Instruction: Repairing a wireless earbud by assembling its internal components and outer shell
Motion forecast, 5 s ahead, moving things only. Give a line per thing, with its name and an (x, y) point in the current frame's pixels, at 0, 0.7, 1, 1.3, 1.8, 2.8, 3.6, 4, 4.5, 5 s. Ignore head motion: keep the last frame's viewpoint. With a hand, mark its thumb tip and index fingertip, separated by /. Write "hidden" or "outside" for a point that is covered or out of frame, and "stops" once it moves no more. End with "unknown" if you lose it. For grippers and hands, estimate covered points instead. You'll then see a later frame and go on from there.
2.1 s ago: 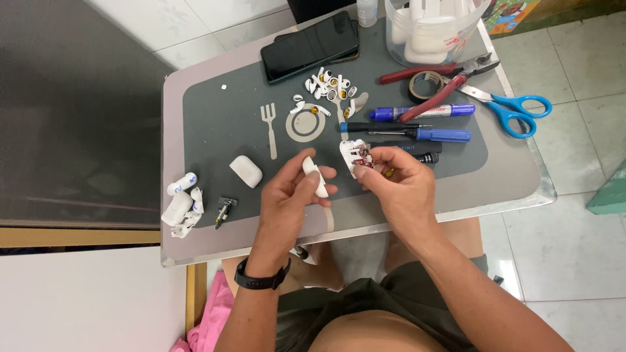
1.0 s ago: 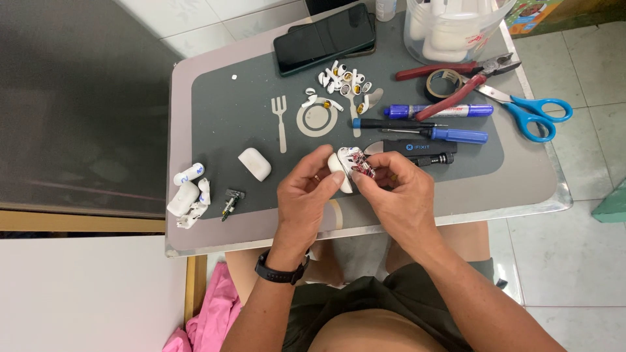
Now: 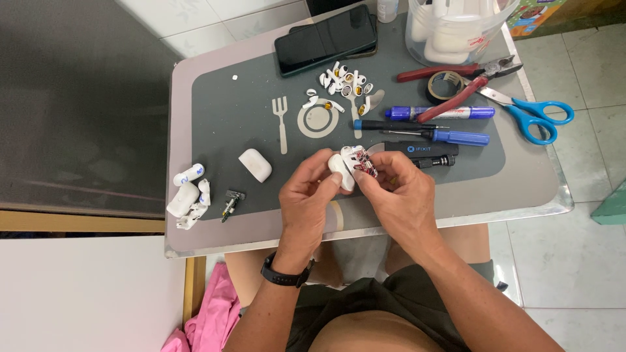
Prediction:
white earbud case lid: (340, 172) (354, 171) (359, 183) (354, 181) (336, 183) (348, 174) (345, 173) (355, 176) (344, 170) (345, 174)
earbud case inner assembly with circuitry: (359, 162) (363, 158) (367, 158) (371, 152) (363, 181) (371, 160) (370, 166) (371, 162) (360, 161) (363, 165)
left hand: (340, 178)/(329, 152) (346, 170)/(345, 161) (353, 168)/(336, 149) (350, 164)/(334, 143) (337, 164)/(326, 135) (349, 179)/(338, 151) (345, 176)/(334, 149) (358, 178)/(348, 152) (351, 172)/(339, 146) (355, 177)/(347, 148)
right hand: (358, 175)/(366, 164) (365, 172)/(370, 161) (367, 170)/(373, 157) (374, 166)/(378, 154) (375, 189)/(369, 172) (376, 169)/(380, 150) (375, 175)/(380, 156) (376, 170)/(377, 144) (369, 173)/(369, 148) (366, 177)/(371, 155)

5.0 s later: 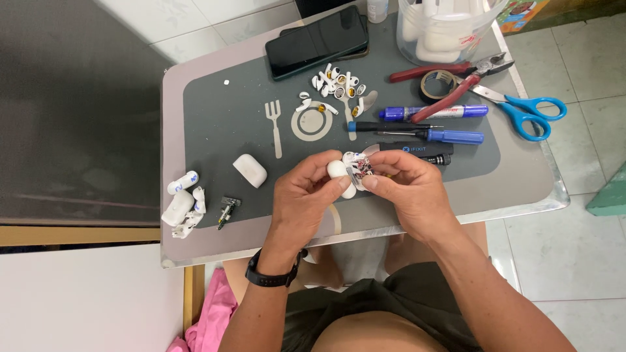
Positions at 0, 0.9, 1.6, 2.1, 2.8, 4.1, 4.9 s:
white earbud case lid: (340, 178) (335, 186) (342, 183) (339, 184) (342, 181) (346, 198) (222, 242)
earbud case inner assembly with circuitry: (358, 168) (356, 179) (357, 172) (355, 173) (360, 172) (349, 176) (248, 227)
left hand: (351, 180)/(341, 152) (339, 183)/(330, 161) (352, 181)/(339, 157) (344, 180)/(332, 160) (346, 178)/(337, 153) (346, 185)/(332, 159) (225, 238)/(218, 214)
right hand: (362, 181)/(366, 158) (363, 189)/(363, 162) (361, 185)/(365, 160) (359, 187)/(363, 163) (369, 178)/(368, 158) (360, 192)/(363, 155) (258, 179)/(258, 156)

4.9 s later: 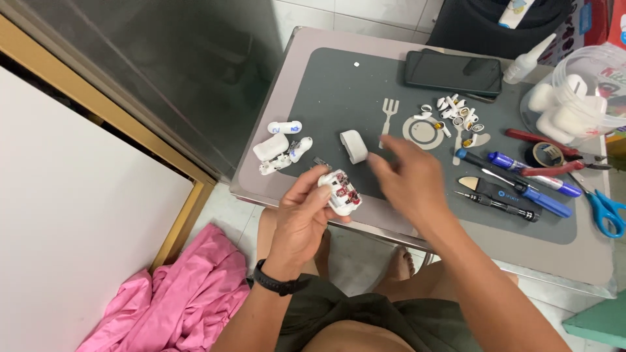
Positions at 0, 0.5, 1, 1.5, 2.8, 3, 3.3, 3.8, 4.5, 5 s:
white earbud case lid: (329, 194) (318, 195) (284, 193) (300, 200) (371, 164) stops
earbud case inner assembly with circuitry: (342, 193) (331, 192) (296, 190) (311, 197) (374, 173) (383, 170) stops
white earbud case outer shell: (353, 146) (335, 142) (324, 145) (370, 151) (442, 187) (446, 185) (457, 187) (461, 192) (468, 189) (480, 178)
left hand: (326, 192)/(326, 169) (320, 192)/(319, 172) (283, 190)/(282, 171) (300, 193)/(299, 173) (432, 182)/(421, 156) (435, 186)/(435, 164) (445, 191)/(454, 169) (458, 192)/(483, 170) (349, 69)/(351, 69) (379, 60)/(371, 69)
right hand: (371, 156)/(381, 137) (354, 152)/(350, 144) (341, 160)/(344, 131) (379, 167)/(376, 150) (446, 202)/(447, 199) (458, 203)/(459, 200) (463, 207)/(470, 181) (478, 207)/(473, 185) (483, 204)/(480, 181) (494, 196)/(492, 172)

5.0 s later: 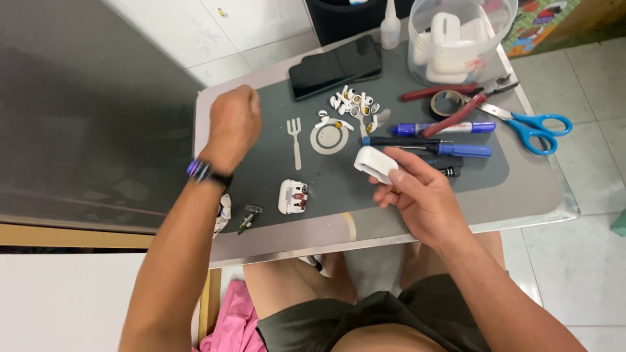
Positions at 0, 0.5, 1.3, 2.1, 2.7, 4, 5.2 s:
white earbud case outer shell: (377, 164) (373, 162) (365, 164) (365, 164) (363, 165) (364, 168) (362, 174)
left hand: (250, 100)/(251, 109) (362, 171)/(366, 171) (358, 169)/(363, 179) (359, 167)/(367, 180) (349, 187)/(362, 168) (358, 192)/(368, 172) (352, 192)/(366, 174)
right hand: (395, 176)/(387, 152) (389, 171)/(383, 154) (372, 174)/(374, 158) (378, 166)/(375, 156) (375, 167)/(373, 156) (380, 167)/(374, 159) (372, 174)/(370, 163)

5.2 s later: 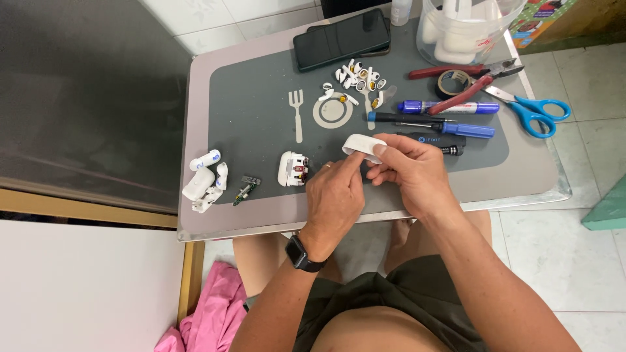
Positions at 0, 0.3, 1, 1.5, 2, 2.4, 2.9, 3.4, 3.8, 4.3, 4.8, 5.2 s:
white earbud case lid: (285, 168) (285, 168) (285, 168) (289, 164) (295, 165) (294, 164) (344, 185) (363, 183) (364, 179) (366, 173) (361, 162) (355, 173)
earbud case inner assembly with circuitry: (297, 169) (297, 169) (297, 169) (300, 169) (308, 169) (307, 166) (343, 170) (357, 163) (358, 163) hidden hidden hidden
white earbud case outer shell: (365, 148) (365, 148) (363, 152) (364, 149) (365, 149) (364, 150) (362, 152) (362, 149) (363, 151) (361, 153) (369, 158) (352, 165)
left hand: (354, 166)/(369, 147) (348, 168)/(360, 154) (298, 171)/(300, 162) (292, 165)/(278, 145) (300, 171)/(286, 147) (303, 172)/(292, 151) (334, 181)/(340, 171) (356, 173)/(360, 174) (351, 173)/(365, 177) (358, 166)/(365, 166) (360, 172)/(355, 152) (357, 177)/(350, 144)
right hand: (375, 148)/(372, 138) (378, 150)/(373, 140) (379, 154)/(374, 140) (377, 153)/(373, 142) (379, 154)/(375, 136) (379, 154)/(375, 137) (377, 155)/(374, 140) (376, 156)/(373, 139) (375, 156)/(372, 140) (373, 159)/(370, 144) (353, 174)/(357, 153) (357, 151)/(354, 166)

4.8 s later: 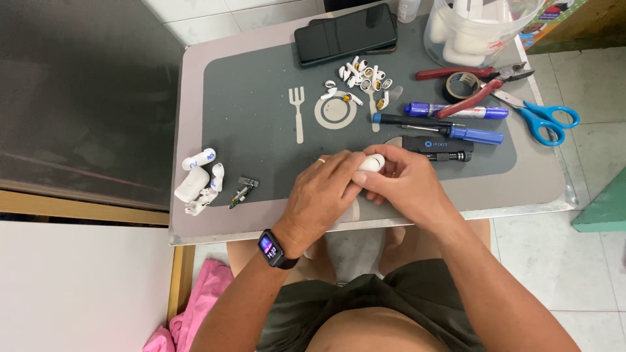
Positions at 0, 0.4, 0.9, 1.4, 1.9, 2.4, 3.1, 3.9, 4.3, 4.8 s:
white earbud case lid: (367, 165) (360, 177) (357, 183) (345, 197) (339, 197) (330, 190) (332, 190) (315, 158) (324, 157) (345, 162)
white earbud case outer shell: (376, 161) (358, 169) (353, 172) (342, 182) (338, 181) (330, 176) (330, 176) (333, 162) (340, 172) (359, 169)
left hand: (365, 175)/(362, 155) (363, 182)/(358, 147) (357, 190)/(347, 152) (350, 208)/(342, 171) (340, 209)/(340, 168) (333, 199)/(334, 159) (332, 202)/(330, 162) (312, 178)/(301, 150) (316, 170)/(310, 148) (337, 172)/(333, 151)
right hand: (359, 178)/(362, 156) (364, 155)/(360, 169) (355, 157)/(358, 181) (372, 204)/(352, 158) (351, 204)/(345, 174) (344, 196)/(337, 164) (333, 192)/(351, 175) (330, 182)/(322, 175) (337, 187)/(333, 174) (349, 181)/(345, 164)

